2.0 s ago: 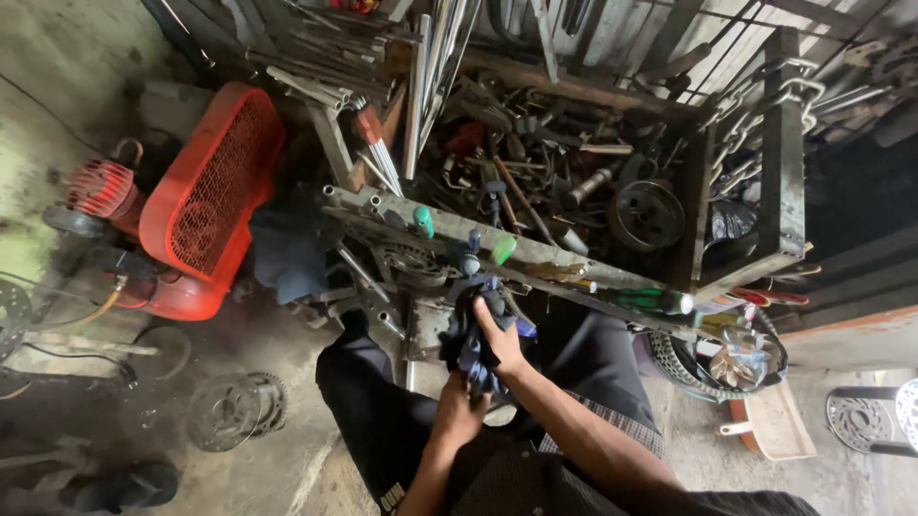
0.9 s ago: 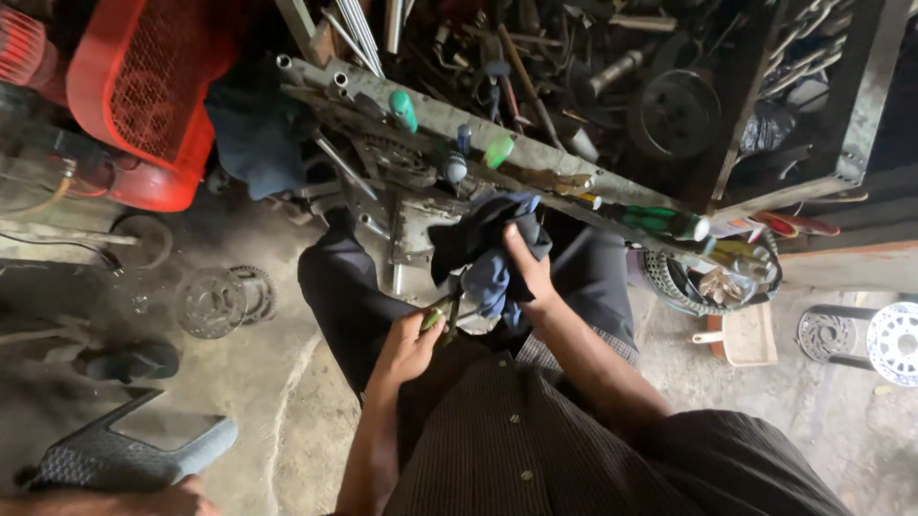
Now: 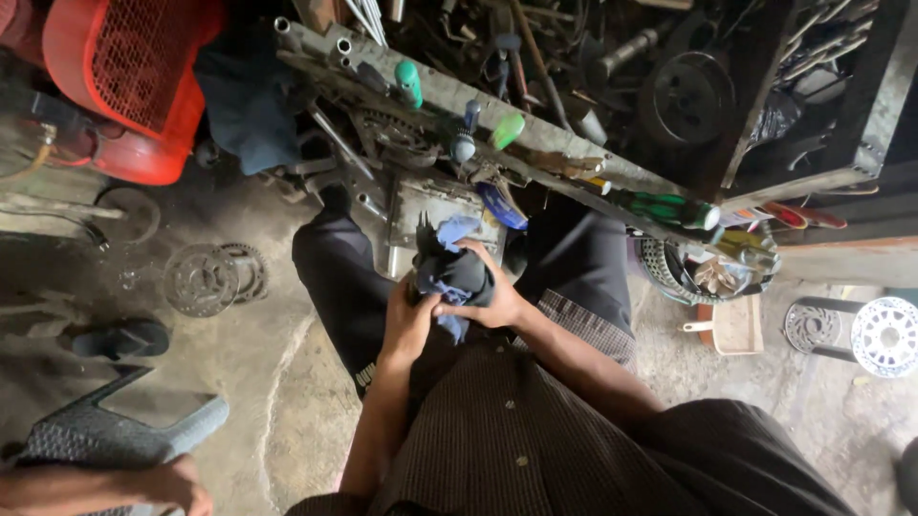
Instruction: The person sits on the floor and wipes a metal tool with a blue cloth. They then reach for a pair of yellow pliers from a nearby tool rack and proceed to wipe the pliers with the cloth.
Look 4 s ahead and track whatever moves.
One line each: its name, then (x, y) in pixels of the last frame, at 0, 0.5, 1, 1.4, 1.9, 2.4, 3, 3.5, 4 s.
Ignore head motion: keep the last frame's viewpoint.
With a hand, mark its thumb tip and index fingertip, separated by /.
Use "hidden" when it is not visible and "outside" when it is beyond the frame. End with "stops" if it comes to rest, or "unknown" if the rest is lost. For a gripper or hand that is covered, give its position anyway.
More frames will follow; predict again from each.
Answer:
blue and black cloth: (455, 272) (478, 266) (483, 268) (459, 271) (489, 254) (461, 260) (439, 263) (431, 266) (431, 263)
green-handled pliers: (423, 255) (466, 311) (466, 311) (458, 303) (446, 292) (448, 313) hidden hidden (412, 286)
left hand: (439, 288)/(433, 272) (462, 296)/(472, 306) (460, 301)/(478, 314) (473, 331)/(469, 326) (427, 314)/(455, 356) (453, 316)/(457, 323) (428, 293)/(432, 294) (410, 289)/(426, 303) (420, 291)/(421, 287)
right hand: (443, 316)/(454, 245) (467, 245)/(458, 244) (489, 218)/(463, 225) (453, 242)/(458, 236) (495, 220)/(486, 234) (456, 232)/(463, 227) (440, 252)/(432, 263) (429, 271)/(424, 267) (424, 290)/(427, 241)

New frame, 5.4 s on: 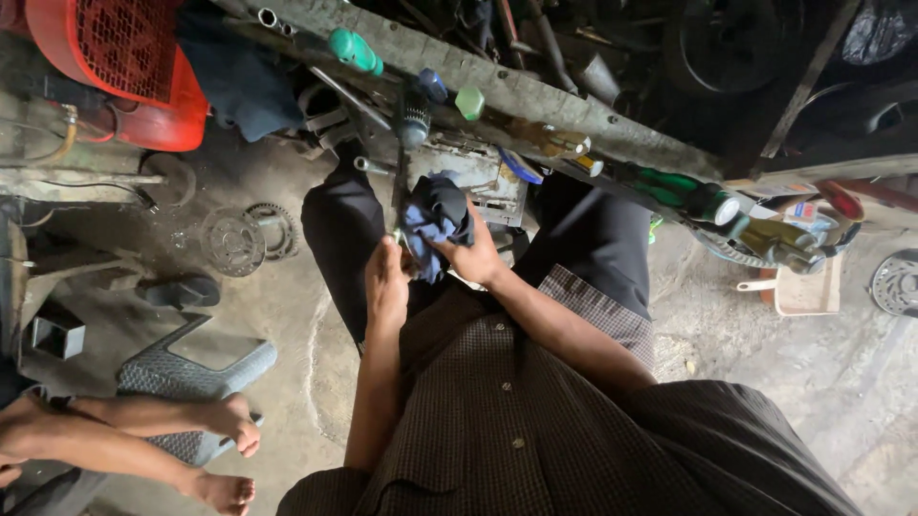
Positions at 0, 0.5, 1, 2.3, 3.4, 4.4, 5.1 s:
blue and black cloth: (435, 222) (452, 213) (455, 234) (461, 239) (473, 240) (463, 225) (480, 239)
green-handled pliers: (403, 249) (378, 217) (426, 257) (431, 240) (457, 221) (445, 212) (456, 230)
left hand: (388, 240)/(408, 243) (358, 235)/(385, 238) (411, 238)/(434, 246) (403, 246)/(440, 261) (467, 254)/(439, 231) (445, 249)/(416, 216) (420, 246)/(462, 261)
right hand: (430, 240)/(438, 197) (450, 227)/(450, 203) (436, 225)/(439, 222) (470, 213)/(441, 226) (462, 215)/(448, 217) (450, 214)/(448, 211) (470, 214)/(450, 229)

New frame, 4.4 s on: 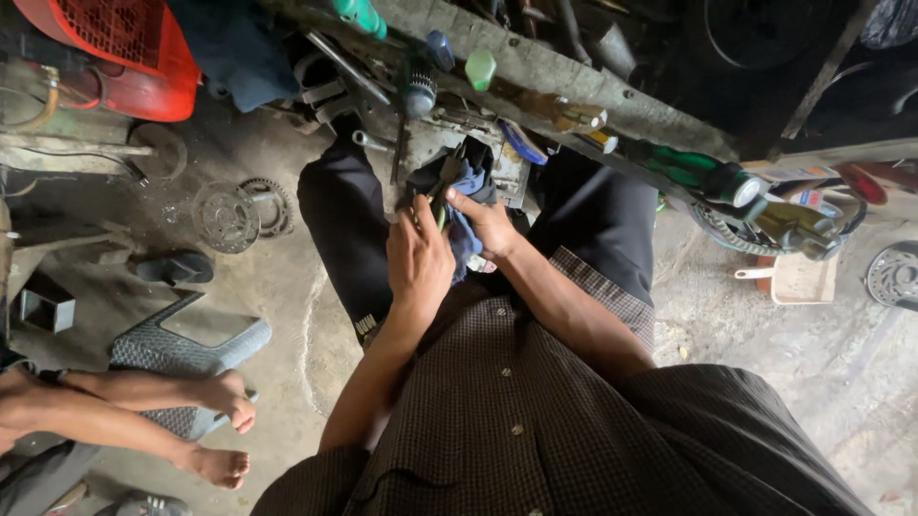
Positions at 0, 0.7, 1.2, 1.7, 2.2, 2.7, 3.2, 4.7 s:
blue and black cloth: (465, 204) (482, 219) (476, 211) (463, 222) (451, 232) (438, 240) (465, 239) (416, 225)
green-handled pliers: (446, 189) (457, 209) (456, 248) (415, 233) (399, 202) (393, 213) (402, 214) hidden
left hand: (445, 228)/(417, 194) (420, 224)/(463, 241) (459, 251)/(464, 253) (396, 236)/(431, 239) (406, 196)/(408, 196) (373, 178)/(385, 182) (389, 201)/(387, 176) (379, 175)/(380, 175)
right hand: (452, 192)/(449, 188) (472, 192)/(450, 208) (468, 160)/(456, 179) (442, 187)/(434, 203) (432, 204)/(422, 203) (421, 229)/(418, 237) (440, 234)/(424, 217) (417, 238)/(422, 182)

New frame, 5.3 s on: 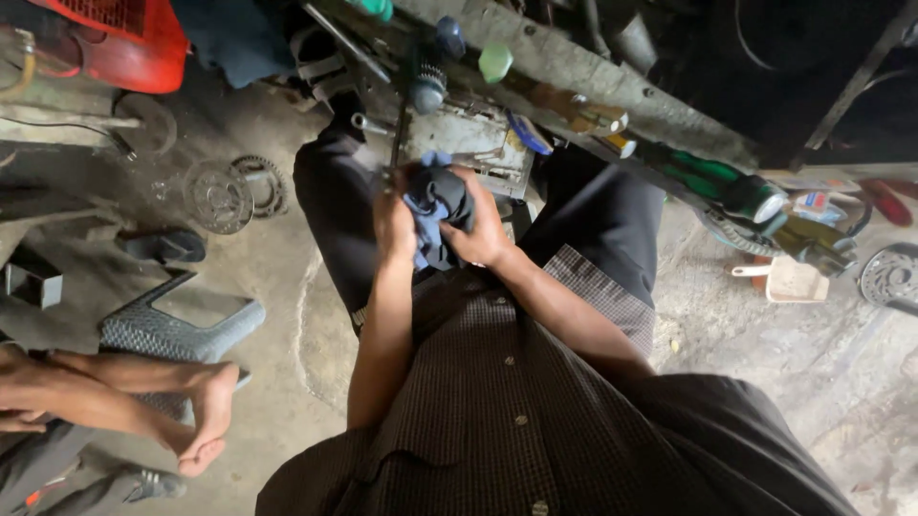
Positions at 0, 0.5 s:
blue and black cloth: (436, 208) (452, 179)
green-handled pliers: (387, 183) (441, 240)
left hand: (396, 172)/(416, 171) (453, 242)/(451, 248)
right hand: (442, 226)/(448, 174) (432, 194)/(441, 166)

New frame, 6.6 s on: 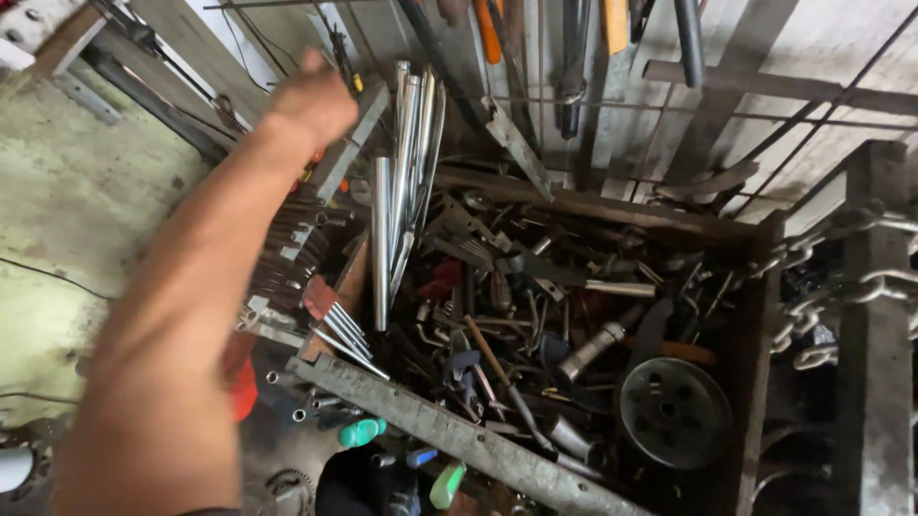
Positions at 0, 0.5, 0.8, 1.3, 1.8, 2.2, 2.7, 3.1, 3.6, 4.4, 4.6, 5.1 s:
blue and black cloth: hidden hidden hidden (450, 501) outside outside outside outside outside outside outside outside
yellow-handled pliers: (344, 64) (335, 59) (327, 57) (143, 261) outside outside outside outside outside outside outside outside
left hand: (318, 128)/(318, 128) (339, 109)/(334, 108) (288, 80)/(289, 75) (84, 272)/(68, 255) outside outside outside outside outside outside/(448, 515) outside/(470, 513) (446, 514)/(463, 508)

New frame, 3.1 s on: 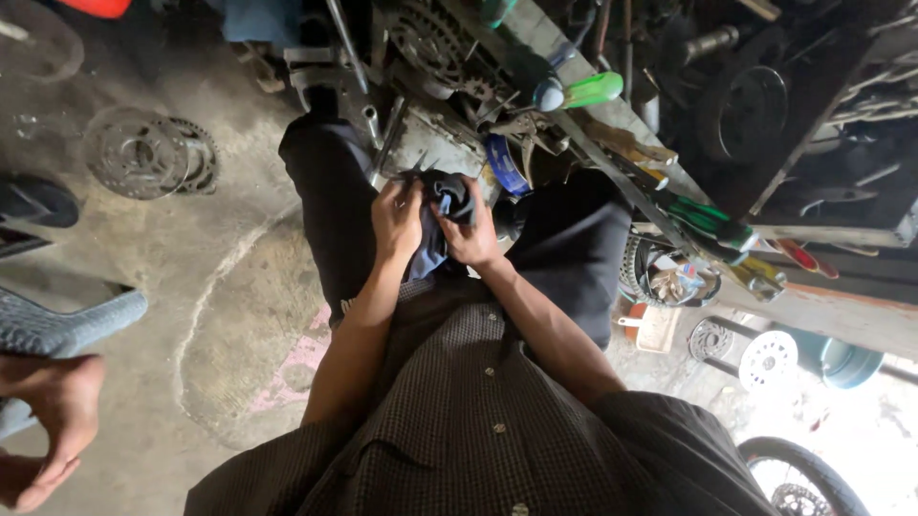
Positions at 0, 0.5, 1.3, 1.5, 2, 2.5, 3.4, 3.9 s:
blue and black cloth: (438, 219) (472, 231) (468, 207) (458, 213) (517, 219) (496, 201) (473, 210) (478, 224)
yellow-handled pliers: (416, 186) (400, 189) (430, 177) (426, 179) (431, 181) (455, 182) (457, 183) (469, 171)
left hand: (419, 186)/(422, 187) (380, 162)/(387, 166) (424, 176)/(410, 177) (435, 172)/(438, 175) (420, 167)/(434, 168) (452, 196)/(464, 184) (453, 194)/(450, 199) (454, 179)/(453, 179)
right hand: (438, 213)/(451, 184) (467, 221)/(477, 199) (458, 212)/(469, 183) (446, 219)/(464, 186) (531, 206)/(532, 199) (544, 188)/(545, 158) (479, 202)/(480, 191) (498, 188)/(476, 195)

